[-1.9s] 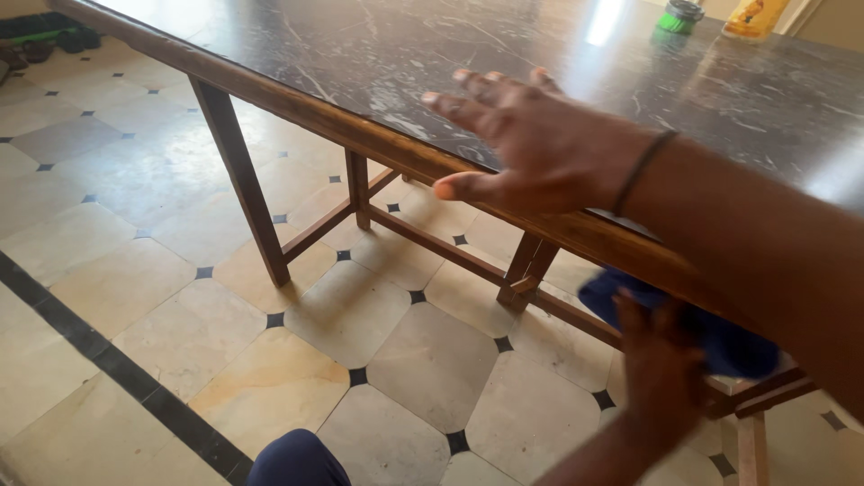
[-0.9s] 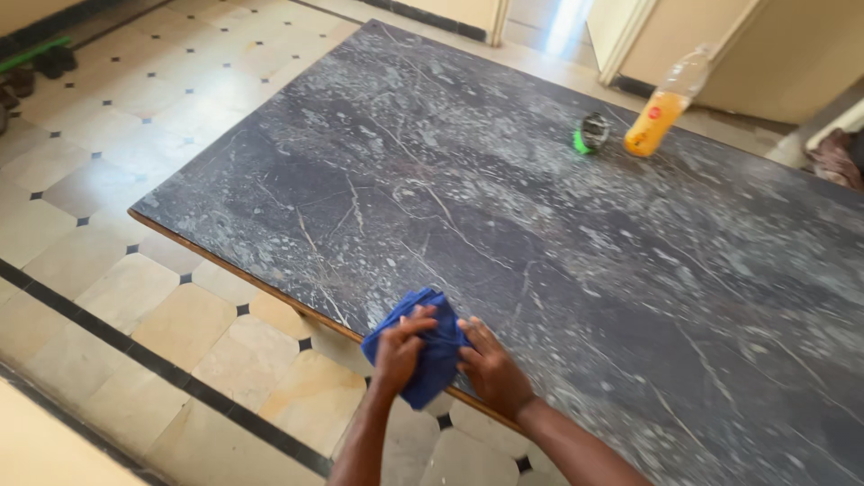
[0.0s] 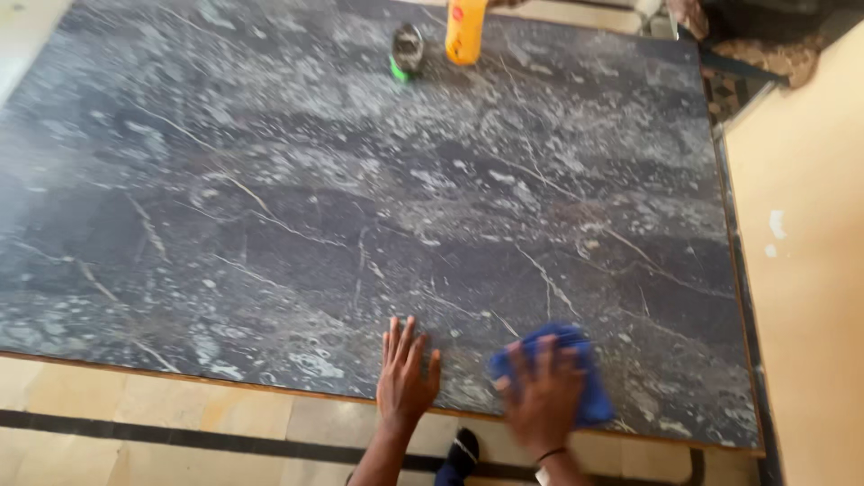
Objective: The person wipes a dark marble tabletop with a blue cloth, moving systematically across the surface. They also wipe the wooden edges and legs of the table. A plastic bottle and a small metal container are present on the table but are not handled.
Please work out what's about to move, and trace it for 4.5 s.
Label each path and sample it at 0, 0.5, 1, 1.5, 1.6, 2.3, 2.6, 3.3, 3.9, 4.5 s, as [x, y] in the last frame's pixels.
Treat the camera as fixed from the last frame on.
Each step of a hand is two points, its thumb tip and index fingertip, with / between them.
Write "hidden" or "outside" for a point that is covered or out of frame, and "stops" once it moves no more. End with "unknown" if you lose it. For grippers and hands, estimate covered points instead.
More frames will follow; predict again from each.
blue cloth: [553, 375] [573, 364] [547, 195] [642, 184] [569, 150] [566, 80] [696, 65] [696, 100] [695, 249] [697, 410]
left hand: [429, 349]/[418, 329] [440, 276]/[432, 256] [474, 199]/[465, 184] [482, 164]/[476, 146] [488, 151]/[483, 132] [503, 101]/[502, 86] [510, 87]/[507, 72] [514, 86]/[511, 73] [463, 225]/[461, 207] [352, 313]/[351, 292]
right hand: [499, 379]/[514, 340] [521, 366]/[543, 330] [507, 199]/[516, 173] [605, 168]/[628, 156] [535, 157]/[547, 132] [536, 81]/[551, 53] [663, 43]/[694, 35] [660, 87]/[691, 67] [643, 229]/[681, 210] [650, 384]/[694, 367]

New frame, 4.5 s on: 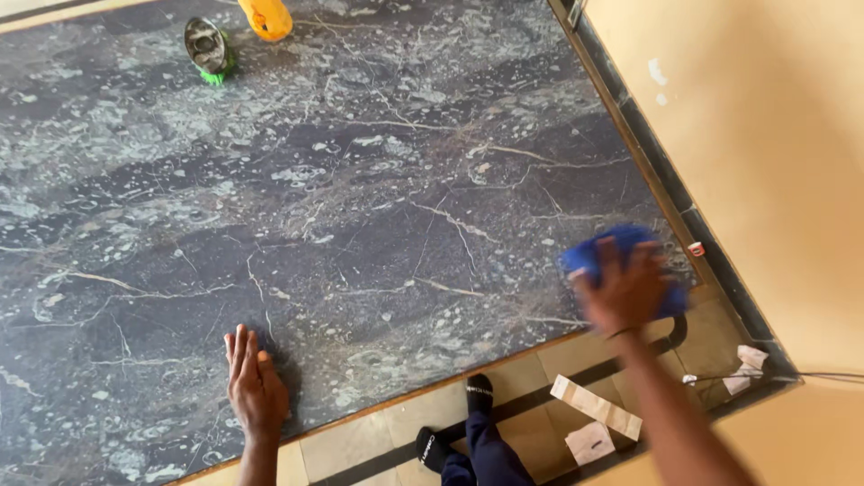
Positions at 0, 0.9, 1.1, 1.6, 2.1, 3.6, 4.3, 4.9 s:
blue cloth: [624, 274] [451, 273] [424, 262] [260, 261] [152, 286] outside outside [172, 183]
left hand: [264, 348]/[256, 327] [249, 390]/[234, 367] [215, 406]/[192, 390] [187, 429]/[161, 426] [168, 442]/[142, 454] outside outside [226, 342]/[183, 364]
right hand: [577, 270]/[607, 236] [410, 301]/[423, 248] [386, 282]/[388, 233] [231, 309]/[210, 256] [146, 342]/[108, 299] outside outside [183, 232]/[145, 185]

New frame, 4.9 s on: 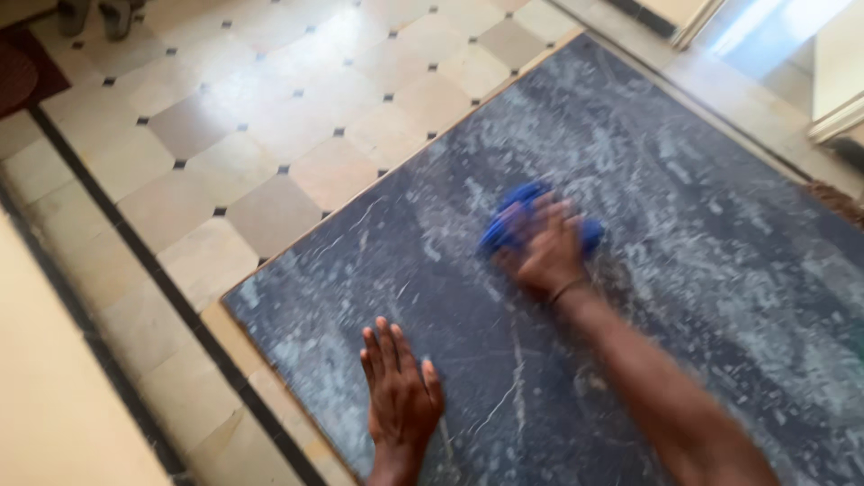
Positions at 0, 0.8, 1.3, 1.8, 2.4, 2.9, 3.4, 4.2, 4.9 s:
blue cloth: [539, 227] [705, 195] [855, 278] [679, 179] outside [692, 417] outside outside [675, 286]
left hand: [423, 363]/[387, 331] [538, 403]/[510, 369] [507, 342]/[493, 311] [484, 340]/[474, 313] [533, 339]/[516, 309] [589, 378]/[576, 343] outside outside [657, 273]/[656, 266]
right hand: [496, 254]/[524, 206] [649, 199]/[694, 161] [806, 260]/[842, 237] [635, 181]/[658, 152] outside [643, 445]/[665, 391] outside outside [643, 290]/[675, 258]

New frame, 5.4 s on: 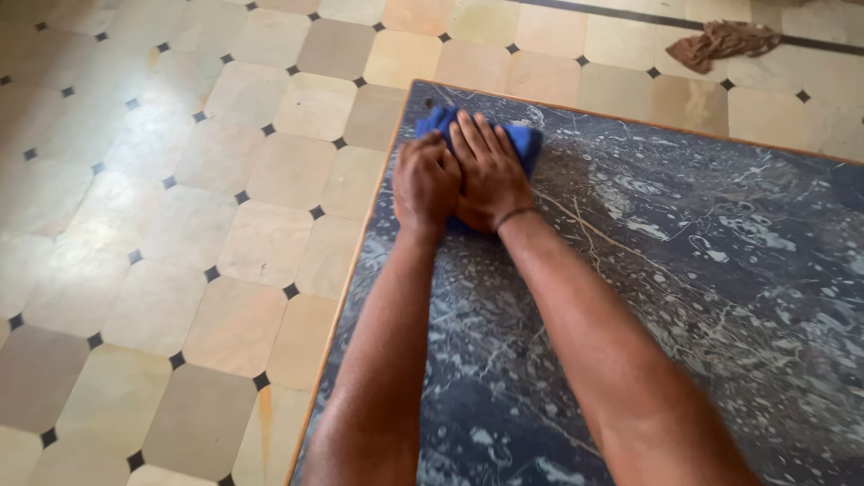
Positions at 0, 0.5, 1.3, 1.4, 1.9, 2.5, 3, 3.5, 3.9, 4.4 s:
blue cloth: [473, 159] [472, 133] [656, 307] [776, 285] [450, 156] [692, 219] [588, 301] [426, 359] [714, 459] outside
left hand: [445, 148]/[445, 148] [452, 123]/[450, 122] [500, 298]/[480, 246] [497, 321]/[470, 266] [487, 311]/[422, 246] [491, 307]/[423, 244] [371, 448]/[329, 396] [377, 482]/[304, 416] outside/[330, 445] outside/[289, 478]
right hand: [450, 175]/[456, 123] [450, 146]/[455, 95] [630, 328]/[660, 260] [731, 288]/[780, 236] [415, 180]/[455, 121] [654, 224]/[716, 183] [564, 322]/[588, 278] [389, 389]/[423, 323] [666, 473]/[734, 414] outside

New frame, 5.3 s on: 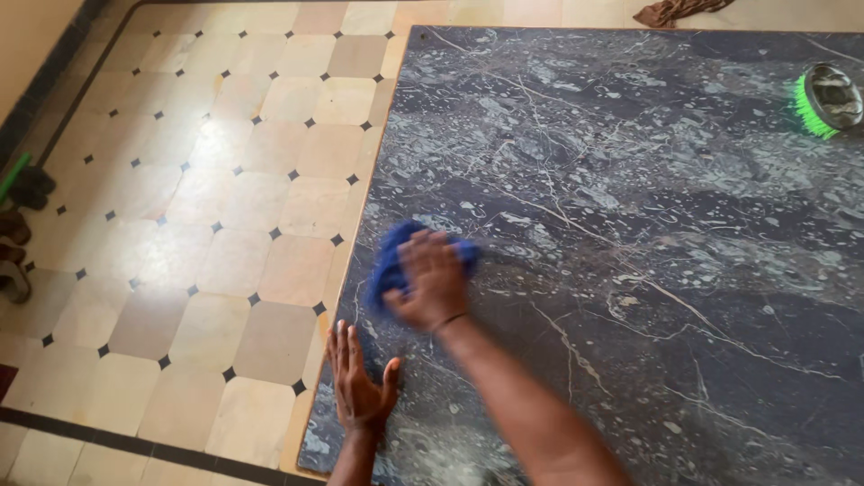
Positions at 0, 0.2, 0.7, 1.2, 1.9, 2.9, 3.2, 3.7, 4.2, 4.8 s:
blue cloth: [416, 266] [359, 321] [691, 352] [389, 469] [427, 468] [358, 249] [388, 154] [424, 38] [383, 163] [340, 450]
left hand: [396, 355]/[347, 325] [352, 366]/[311, 343] [363, 426]/[320, 401] [304, 470]/[281, 448] outside [408, 229]/[335, 224] [428, 136]/[365, 129] [463, 29]/[412, 4] [420, 166]/[370, 126] [400, 443]/[321, 422]
right hand: [396, 290]/[409, 242] [325, 354]/[340, 295] [641, 340]/[696, 312] outside/[368, 446] outside/[400, 451] [444, 266]/[465, 224] [415, 236]/[438, 194] [442, 257]/[454, 234] [412, 226]/[430, 193] [460, 318]/[465, 277]

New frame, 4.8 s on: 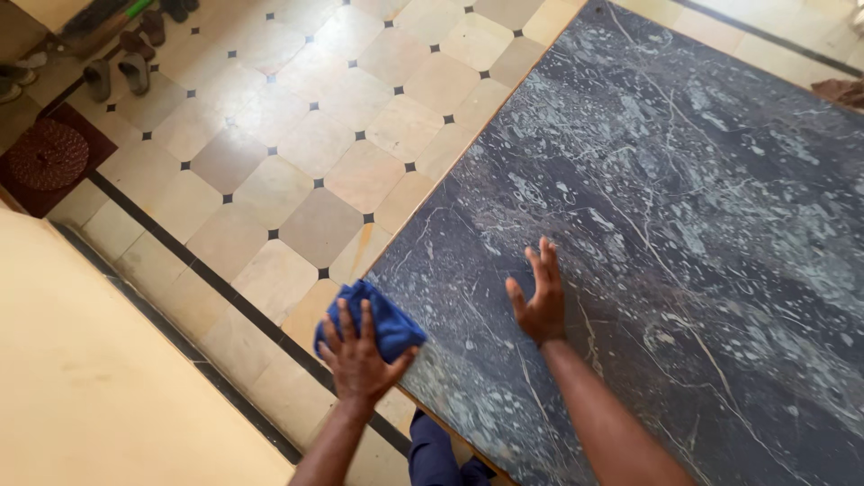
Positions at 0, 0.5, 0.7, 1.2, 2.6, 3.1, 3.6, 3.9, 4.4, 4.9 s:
blue cloth: [367, 328] [440, 391] [392, 352] outside [323, 295] [398, 349] [429, 381] [529, 468] outside outside
left hand: [414, 349]/[363, 299] [495, 396]/[429, 356] [444, 337]/[375, 313] outside/[546, 455] [367, 279]/[304, 263] [445, 337]/[376, 319] [481, 370]/[409, 350] [584, 456]/[507, 435] outside outside
right hand: [512, 278]/[532, 247] [603, 415]/[616, 372] [652, 448]/[669, 407] [641, 447]/[657, 402] [427, 315]/[434, 277] [455, 319]/[457, 280] [513, 366]/[509, 326] [519, 369]/[509, 330] [547, 413]/[531, 375] [623, 478]/[598, 433]

